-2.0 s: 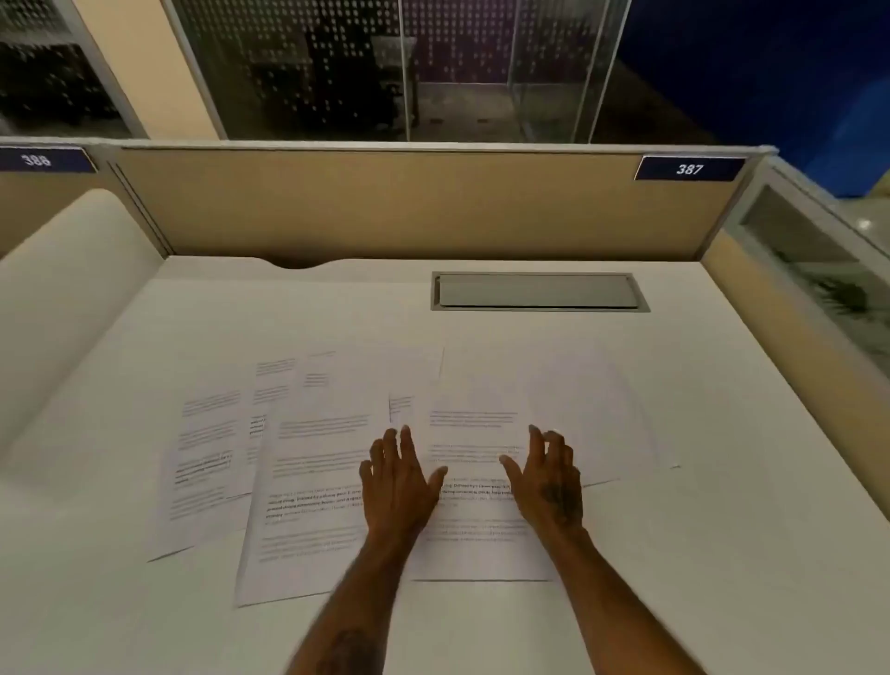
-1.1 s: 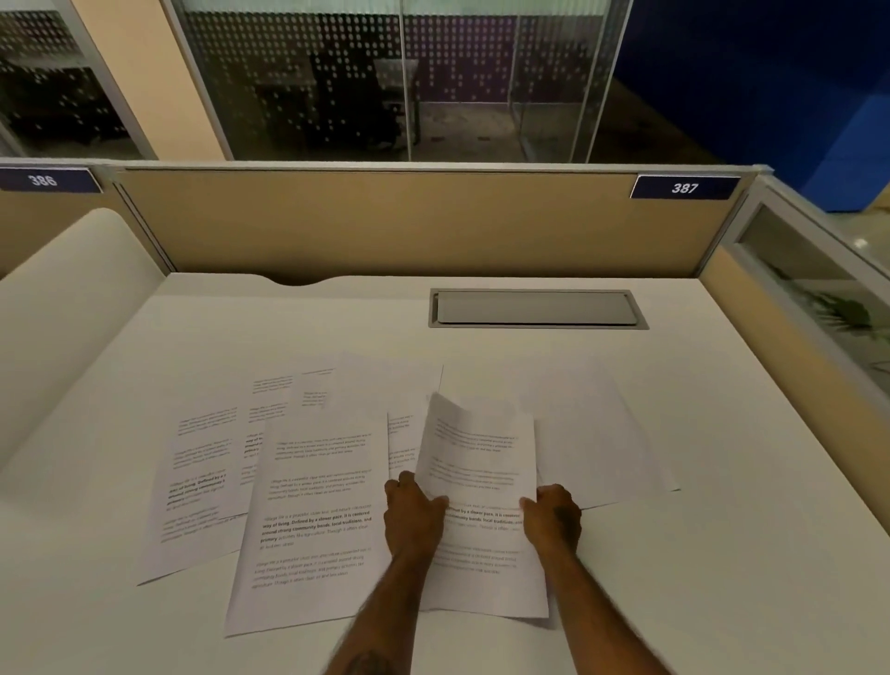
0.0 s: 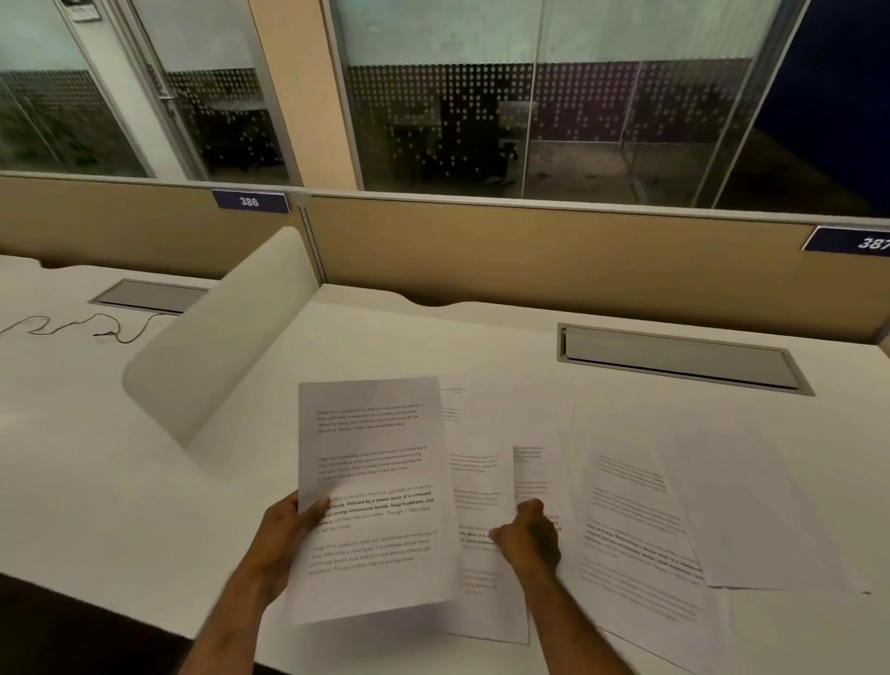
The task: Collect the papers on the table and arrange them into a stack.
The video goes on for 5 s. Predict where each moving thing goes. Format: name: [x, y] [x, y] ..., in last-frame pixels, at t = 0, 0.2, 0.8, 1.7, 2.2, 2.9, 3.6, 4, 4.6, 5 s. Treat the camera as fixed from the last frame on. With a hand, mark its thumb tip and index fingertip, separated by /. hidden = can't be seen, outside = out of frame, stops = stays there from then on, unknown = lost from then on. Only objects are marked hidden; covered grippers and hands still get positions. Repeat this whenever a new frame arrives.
printed paper sheet: [375, 494] [364, 481] hidden hidden hidden hidden hidden hidden hidden hidden
printed paper sheet: [480, 529] [494, 481] [471, 448] [530, 450] [504, 447] [479, 452] [478, 450] [477, 426] hidden hidden
printed paper sheet: [751, 501] [751, 501] [751, 501] [738, 507] [756, 468] [652, 532] [648, 525] [695, 397] [493, 389] [456, 401]
printed paper sheet: [644, 546] [644, 546] [644, 546] [644, 546] [644, 546] [644, 546] [626, 606] [681, 517] hidden hidden
left hand: [331, 505]/[336, 493] [318, 491]/[322, 481] [414, 438]/[425, 436] [486, 457]/[486, 437] [457, 450]/[460, 435] [437, 458]/[439, 444] [434, 454]/[436, 438] [433, 429]/[434, 410] [409, 384]/[450, 397] [418, 436]/[414, 414]
right hand: [492, 533]/[518, 518] [529, 473]/[539, 466] [515, 434]/[526, 427] [780, 549]/[839, 566] [743, 536]/[738, 509] [675, 555]/[744, 573] [676, 550]/[693, 547] [734, 440]/[739, 413] [539, 418]/[558, 383] [543, 424]/[552, 410]

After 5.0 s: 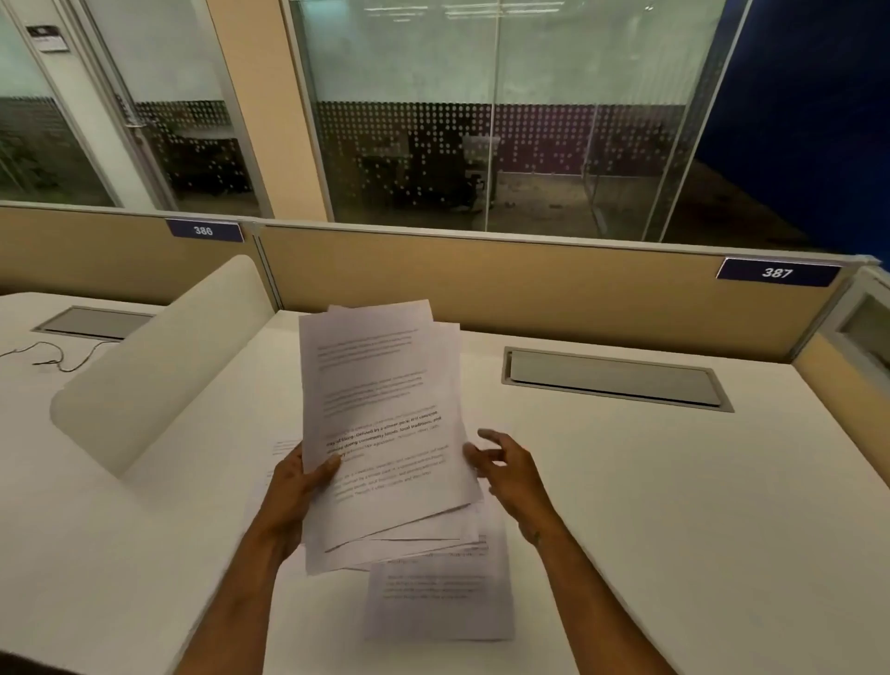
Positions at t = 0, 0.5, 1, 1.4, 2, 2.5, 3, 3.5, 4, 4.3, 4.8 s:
printed paper sheet: [387, 425] [295, 456] [277, 439] hidden hidden hidden hidden hidden hidden hidden hidden
printed paper sheet: [439, 573] [436, 539] [471, 424] [346, 389] [311, 411] [280, 421] [266, 428] [247, 450] [240, 454] [240, 462] [261, 447]
printed paper sheet: hidden [339, 533] [339, 533] [339, 533] [339, 533] [386, 456] [373, 439] [418, 483] [418, 452] [378, 474] [370, 450]
printed paper sheet: hidden hidden hidden hidden hidden [313, 480] [313, 480] [313, 480] [313, 480] [313, 480] [324, 508]
left hand: [342, 460]/[341, 438] [249, 495]/[251, 477] [231, 474]/[236, 454] [275, 441]/[283, 421] [275, 445]/[276, 428] [239, 454]/[240, 436] [228, 459]/[231, 445] [203, 483]/[208, 467] [196, 490]/[198, 475] [194, 499]/[196, 480] [218, 477]/[224, 461]
right hand: [461, 445]/[476, 431] [470, 570]/[501, 551] [517, 458]/[521, 444] [399, 418]/[405, 406] [452, 464]/[482, 474] [465, 507]/[490, 503] [436, 510]/[432, 495] [502, 505]/[533, 505] [493, 476]/[501, 473] [437, 504]/[465, 509] [459, 477]/[475, 467]

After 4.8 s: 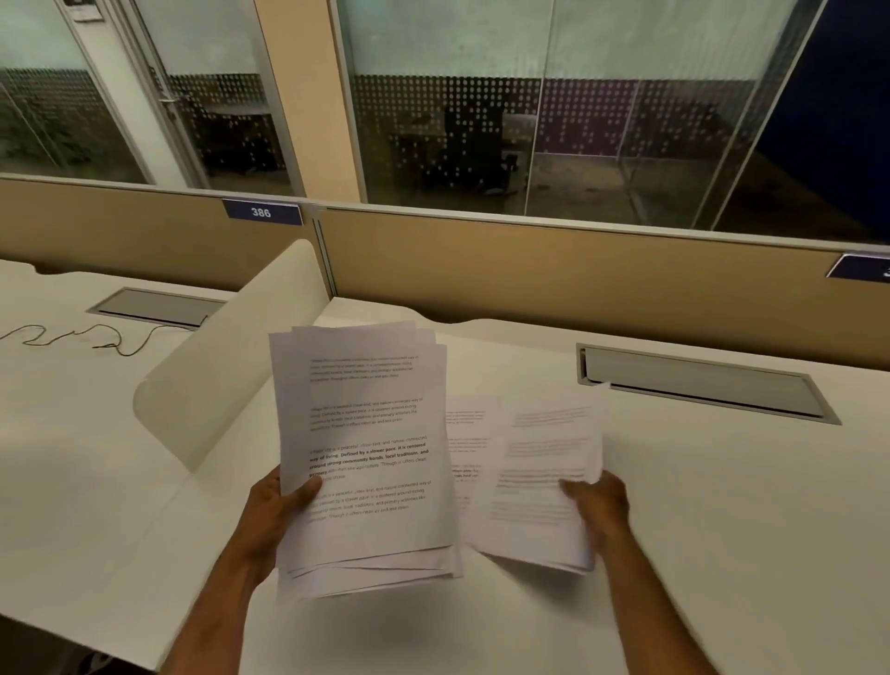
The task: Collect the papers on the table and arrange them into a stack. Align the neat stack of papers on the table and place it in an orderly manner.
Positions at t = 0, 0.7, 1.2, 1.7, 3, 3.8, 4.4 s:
printed paper sheet: [542, 480] [439, 432] [368, 432] [289, 449] [290, 425] hidden hidden
printed paper sheet: hidden hidden [479, 469] [457, 464] [491, 403] [527, 436] [631, 455]
printed paper sheet: [365, 578] [365, 578] [365, 578] [365, 578] [449, 478] hidden hidden
left hand: [322, 483]/[323, 464] [382, 420]/[398, 433] [330, 460]/[330, 438] [254, 481]/[256, 461] [278, 456]/[282, 441] [486, 436]/[488, 426] [590, 445]/[583, 424]
right hand: [561, 488]/[574, 477] [485, 441]/[506, 414] [504, 446]/[520, 448] [490, 491]/[505, 485] [516, 412]/[531, 381] [561, 463]/[583, 430] [680, 455]/[681, 438]

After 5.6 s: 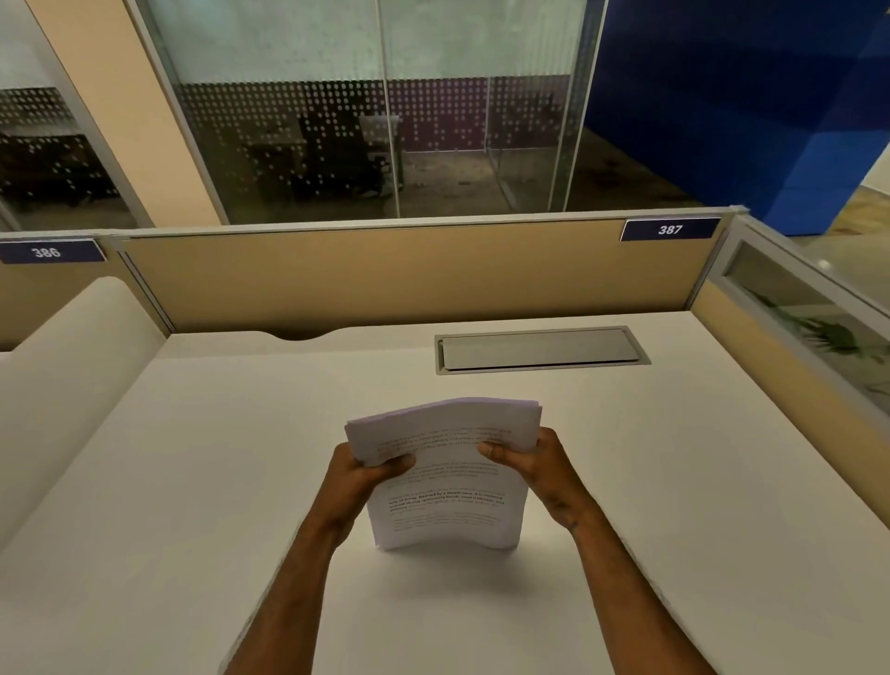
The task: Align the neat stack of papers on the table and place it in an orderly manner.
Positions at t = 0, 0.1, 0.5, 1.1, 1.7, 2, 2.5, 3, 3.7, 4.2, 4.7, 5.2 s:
printed paper sheet: [445, 476] [446, 474] [446, 469] [446, 473] [438, 449] [451, 480] [458, 488] [462, 497] [456, 470] [445, 414] [446, 401] [389, 386]
left hand: [413, 459]/[413, 434] [411, 451]/[413, 427] [401, 433]/[410, 425] [403, 417]/[413, 412] [343, 449]/[348, 442] [349, 444]/[355, 435] [380, 480]/[386, 486] [362, 448]/[371, 481] [397, 404]/[410, 401] [387, 367]/[313, 329] [377, 470]/[378, 465] [324, 441]/[327, 437]
right hand: [478, 445]/[477, 426] [479, 436]/[479, 421] [532, 389]/[495, 404] [488, 415]/[488, 417] [521, 446]/[511, 442] [532, 448]/[518, 444] [529, 479]/[529, 470] [547, 453]/[523, 464] [533, 475]/[523, 467] [512, 449]/[504, 443] [504, 440]/[497, 433] [458, 437]/[450, 436]

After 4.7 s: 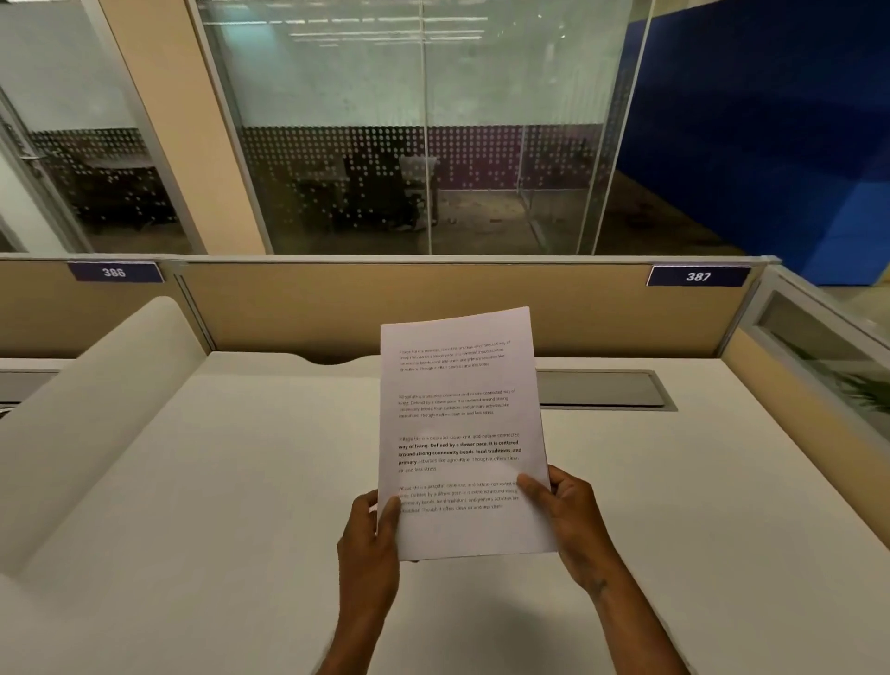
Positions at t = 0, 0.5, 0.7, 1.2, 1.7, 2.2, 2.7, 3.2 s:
printed paper sheet: [463, 434] [409, 416] [403, 407] [403, 396] stops
left hand: [392, 498]/[393, 493] [343, 465]/[346, 462] [337, 447]/[341, 446] [351, 418]/[349, 424] [362, 416]/[358, 425] [351, 435]/[351, 432] [351, 441]/[359, 443] [355, 438]/[350, 445]
right hand: [518, 478]/[511, 471] [473, 471]/[465, 470] [457, 461]/[449, 461] [445, 436]/[440, 446] [448, 431]/[445, 440] [453, 441]/[460, 439] [455, 444]/[457, 438] [449, 434]/[457, 437]

